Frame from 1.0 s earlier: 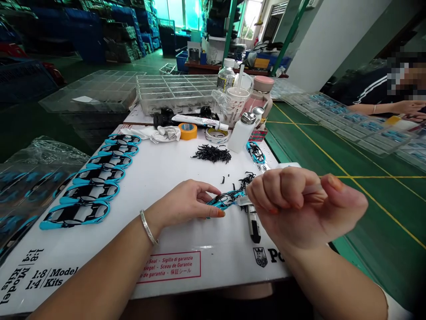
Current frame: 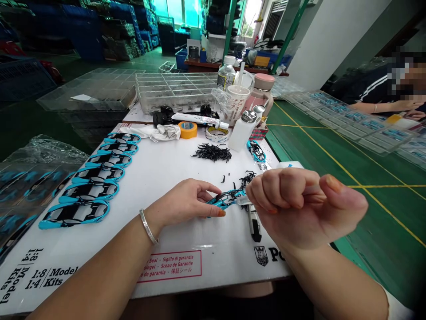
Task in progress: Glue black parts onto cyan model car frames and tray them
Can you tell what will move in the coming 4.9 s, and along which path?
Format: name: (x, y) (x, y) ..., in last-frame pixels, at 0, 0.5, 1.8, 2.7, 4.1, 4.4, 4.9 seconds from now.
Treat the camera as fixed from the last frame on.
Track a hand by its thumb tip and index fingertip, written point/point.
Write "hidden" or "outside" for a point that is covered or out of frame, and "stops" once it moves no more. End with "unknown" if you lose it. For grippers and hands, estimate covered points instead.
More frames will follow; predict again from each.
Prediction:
cyan model car frame: (226, 199) (226, 198) (225, 199) (224, 189) (249, 203) stops
glue syringe with blue tip: (286, 193) (286, 193) (286, 191) (315, 165) (298, 177) (298, 177) (302, 177)
left hand: (228, 214)/(225, 196) (228, 213)/(224, 196) (226, 214)/(223, 196) (223, 207)/(217, 181) (231, 207)/(239, 208) stops
right hand: (340, 175)/(306, 209) (339, 175)/(306, 208) (339, 170)/(309, 207) outside/(379, 153) (386, 137)/(351, 174) (388, 137)/(351, 175) (398, 136)/(357, 177)

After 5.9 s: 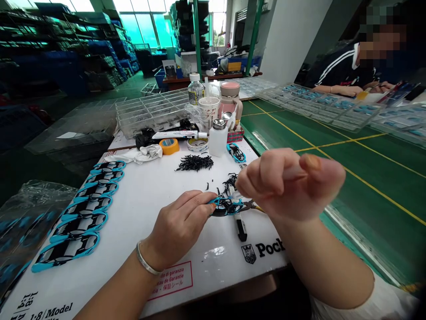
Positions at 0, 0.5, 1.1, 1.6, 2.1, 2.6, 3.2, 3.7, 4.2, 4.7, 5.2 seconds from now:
cyan model car frame: (223, 205) (199, 187) (156, 164) (163, 167) (165, 168) (181, 183) stops
glue syringe with blue tip: (270, 181) (317, 146) (286, 140) (284, 143) stops
small black plastic part: (207, 187) (207, 187) (207, 187) (207, 187) (207, 187) (201, 177) (190, 187) (190, 187) (190, 189) (188, 189) (186, 188)
left hand: (209, 212)/(213, 212) (193, 198)/(183, 185) (164, 181)/(145, 166) (168, 183)/(152, 169) (170, 184)/(155, 169) (184, 192)/(175, 176) (188, 194)/(181, 177) (189, 193)/(180, 176) (186, 193)/(180, 173) (183, 191)/(178, 171) (179, 190)/(176, 171)
right hand: (311, 152)/(291, 195) (368, 105)/(359, 128) (286, 124)/(305, 107) (220, 183)/(215, 185) (213, 185)/(208, 188) (206, 175)/(202, 178) (197, 183)/(194, 188) (197, 185)/(194, 188) (196, 189)/(192, 190) (196, 188)/(190, 189) (195, 184)/(188, 187)

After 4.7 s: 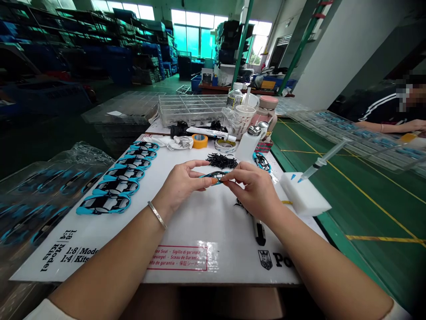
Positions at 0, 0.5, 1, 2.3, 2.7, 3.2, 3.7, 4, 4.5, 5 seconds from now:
cyan model car frame: (216, 177) (217, 175) (220, 174) (223, 173) (222, 173) (223, 173) (221, 171) (219, 171) (222, 172) (188, 143)
left hand: (219, 179)/(211, 162) (217, 176)/(211, 162) (217, 177)/(213, 162) (215, 178)/(209, 154) (215, 178)/(210, 154) (216, 179)/(211, 155) (220, 181)/(211, 154) (220, 180)/(209, 152) (220, 181)/(209, 153) (186, 152)/(188, 150)
right hand: (227, 181)/(222, 180) (230, 176)/(222, 177) (231, 175)/(221, 176) (233, 174)/(223, 177) (233, 176)/(225, 177) (233, 175)/(224, 177) (228, 175)/(229, 157) (226, 176)/(225, 161) (230, 175)/(231, 155) (245, 163)/(243, 162)

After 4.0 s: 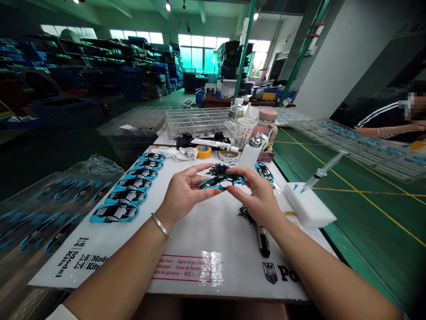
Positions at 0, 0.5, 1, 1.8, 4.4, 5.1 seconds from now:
cyan model car frame: (222, 181) (225, 183) (194, 156) (218, 185) (219, 195) (227, 190)
small black plastic part: hidden hidden hidden (232, 173) hidden (230, 183)
left hand: (223, 190)/(213, 164) (223, 192)/(212, 164) (191, 164)/(193, 162) (212, 195)/(215, 176) (211, 195)/(225, 181) (218, 193)/(231, 181)
right hand: (228, 186)/(228, 172) (232, 185)/(234, 166) (247, 173)/(245, 173) (235, 175)/(233, 175) unknown

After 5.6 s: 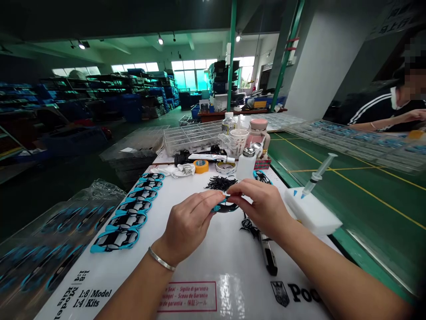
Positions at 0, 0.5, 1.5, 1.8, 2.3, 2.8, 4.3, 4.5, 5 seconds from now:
small black plastic part: (226, 197) (226, 198) (233, 192) (232, 200) (228, 202) hidden hidden hidden hidden
left hand: (214, 209)/(225, 197) (213, 210)/(225, 198) (213, 211)/(226, 202) (213, 212)/(226, 203) (214, 212)/(227, 204) (216, 209)/(204, 182) (216, 209)/(208, 185) (214, 207)/(211, 188) (209, 205)/(213, 194)
right hand: (232, 195)/(230, 196) (231, 197)/(230, 198) (235, 192)/(233, 195) (233, 199)/(233, 202) (230, 200)/(232, 204) (226, 210)/(224, 181) (225, 207)/(225, 183) (229, 204)/(224, 180) (231, 203)/(228, 183)

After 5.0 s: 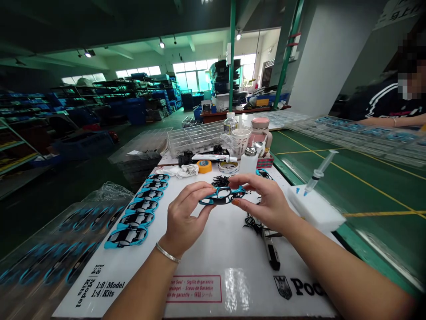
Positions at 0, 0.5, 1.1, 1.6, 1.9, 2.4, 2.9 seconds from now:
left hand: (212, 203)/(216, 192) (212, 203)/(218, 192) (212, 206)/(220, 200) (211, 207)/(220, 202) (212, 206)/(217, 194) (219, 203)/(215, 194) (211, 194)/(216, 201)
right hand: (233, 201)/(230, 181) (236, 194)/(233, 188) (237, 192)/(235, 191) (237, 193)/(234, 191) (236, 192)/(233, 189) (236, 182)/(231, 187) (237, 180)/(239, 196)

